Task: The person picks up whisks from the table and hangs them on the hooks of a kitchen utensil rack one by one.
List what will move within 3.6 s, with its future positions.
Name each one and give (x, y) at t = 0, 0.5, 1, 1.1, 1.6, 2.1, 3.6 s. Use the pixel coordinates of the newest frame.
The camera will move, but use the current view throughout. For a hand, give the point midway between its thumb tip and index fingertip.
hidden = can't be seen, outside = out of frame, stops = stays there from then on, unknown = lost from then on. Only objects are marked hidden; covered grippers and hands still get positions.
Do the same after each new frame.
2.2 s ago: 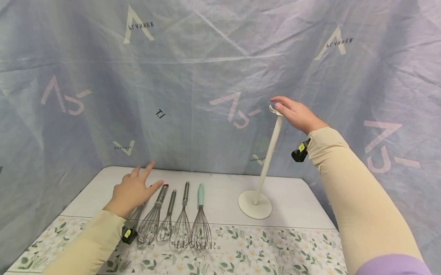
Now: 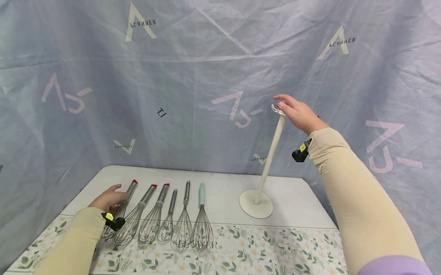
steel whisk with red tip: (121, 208) (122, 208) (123, 206) (123, 206) (122, 203) (120, 195) (151, 164)
left hand: (123, 190) (125, 198) (126, 199) (127, 198) (125, 194) (124, 186) (153, 153)

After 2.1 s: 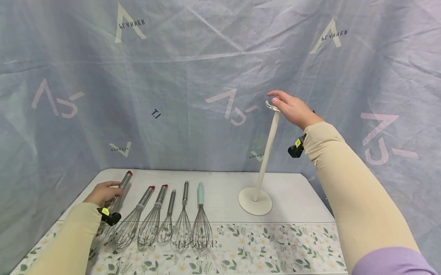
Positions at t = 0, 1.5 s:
steel whisk with red tip: (116, 199) (145, 166)
left hand: (120, 189) (149, 155)

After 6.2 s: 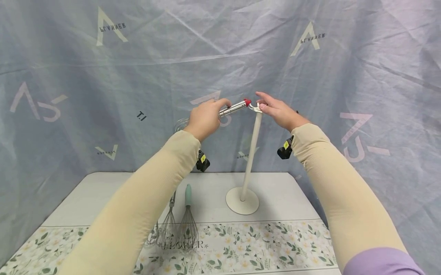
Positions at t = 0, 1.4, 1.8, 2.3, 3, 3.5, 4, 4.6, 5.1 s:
steel whisk with red tip: (212, 116) (231, 134) (237, 137) (240, 138) (245, 139) stops
left hand: (224, 112) (239, 130) (241, 133) (240, 147) (242, 156) (238, 158) (205, 159) (151, 164) (123, 174)

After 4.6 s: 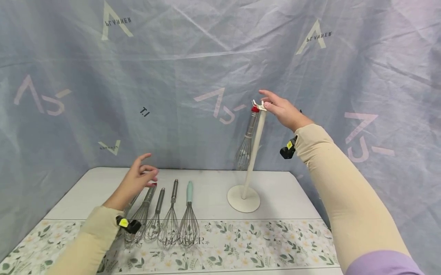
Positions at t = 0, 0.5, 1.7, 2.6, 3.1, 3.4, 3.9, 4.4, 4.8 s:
steel whisk with red tip: (126, 211) (126, 211) (126, 211) (124, 210) (124, 211) (121, 208) (118, 197) (124, 184) (131, 180)
left hand: (154, 160) (126, 169) (122, 190) (129, 199) (128, 199) (125, 197) (123, 185) (129, 173) (136, 168)

